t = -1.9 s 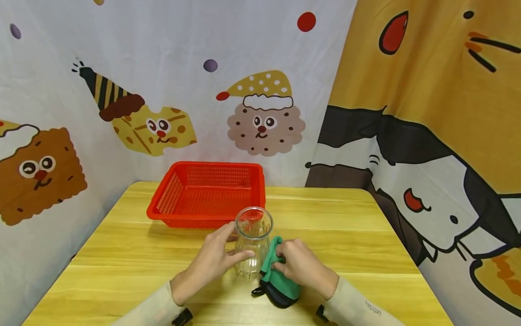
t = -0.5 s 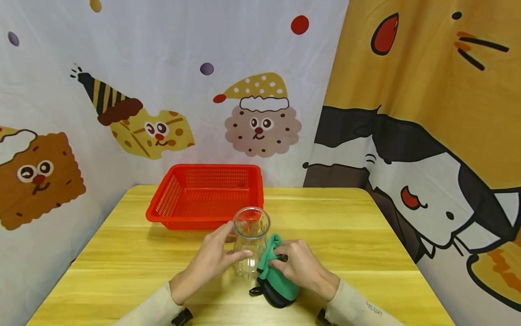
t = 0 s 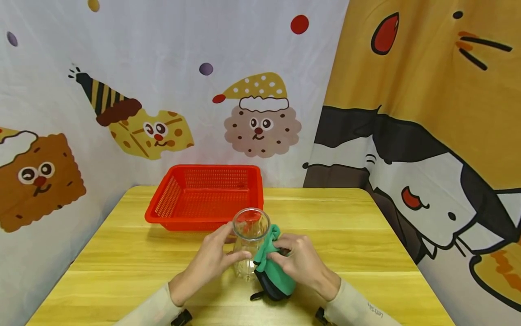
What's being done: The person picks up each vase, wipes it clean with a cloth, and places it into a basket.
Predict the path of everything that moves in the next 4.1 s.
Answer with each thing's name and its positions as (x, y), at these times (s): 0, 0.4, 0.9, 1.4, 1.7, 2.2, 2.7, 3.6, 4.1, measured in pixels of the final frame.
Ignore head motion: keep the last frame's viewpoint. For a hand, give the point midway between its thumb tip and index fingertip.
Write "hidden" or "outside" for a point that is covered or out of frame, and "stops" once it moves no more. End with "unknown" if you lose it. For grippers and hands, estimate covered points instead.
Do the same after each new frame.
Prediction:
green and black cloth: (274, 268) (270, 259) (270, 254) (268, 254) (269, 255) (272, 266) (275, 276) (276, 281) (275, 280)
right hand: (269, 255) (269, 247) (272, 242) (271, 244) (271, 247) (274, 258) (273, 265) (272, 271) (272, 270)

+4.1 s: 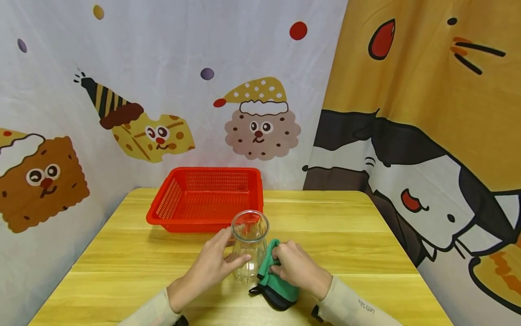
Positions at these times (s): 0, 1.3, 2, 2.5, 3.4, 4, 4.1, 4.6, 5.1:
green and black cloth: (275, 282) (274, 276) (272, 269) (269, 262) (269, 259) stops
right hand: (272, 271) (269, 264) (268, 255) (268, 251) (269, 249) stops

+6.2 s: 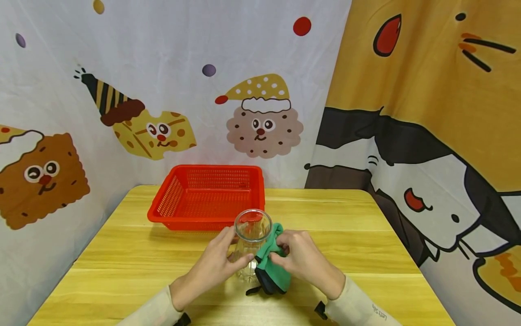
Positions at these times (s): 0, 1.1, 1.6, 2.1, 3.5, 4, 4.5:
green and black cloth: (272, 264) (276, 274) (277, 278) (277, 281) (276, 280) (276, 279) (276, 276)
right hand: (276, 257) (280, 262) (279, 266) (277, 271) (275, 270) (275, 268) (272, 264)

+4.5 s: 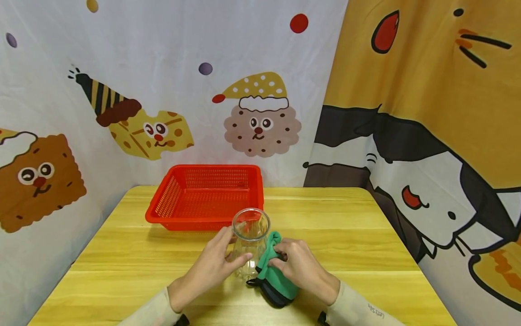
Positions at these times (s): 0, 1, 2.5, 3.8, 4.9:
green and black cloth: (275, 275) (270, 260) (275, 255) (287, 252) (286, 256)
right hand: (271, 263) (267, 247) (276, 245) (291, 242) (289, 245)

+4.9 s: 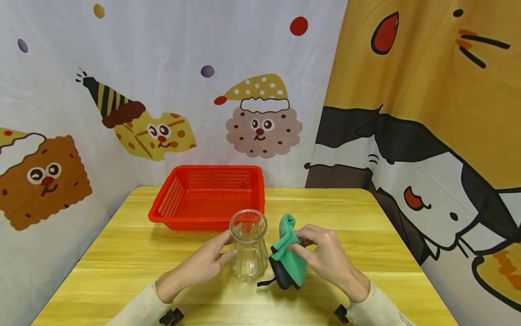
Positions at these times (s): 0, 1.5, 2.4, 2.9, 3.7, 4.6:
green and black cloth: (287, 255) (280, 254) (270, 249) (270, 250) (271, 259) (276, 273)
right hand: (290, 245) (283, 244) (271, 233) (267, 237) (266, 250) (272, 266)

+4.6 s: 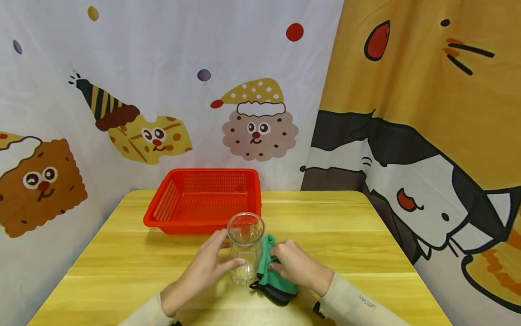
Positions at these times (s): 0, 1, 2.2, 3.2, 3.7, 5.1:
green and black cloth: (274, 276) (274, 275) (269, 260) (270, 252) (269, 253) (273, 268)
right hand: (269, 269) (269, 266) (265, 247) (271, 240) (269, 242) (272, 261)

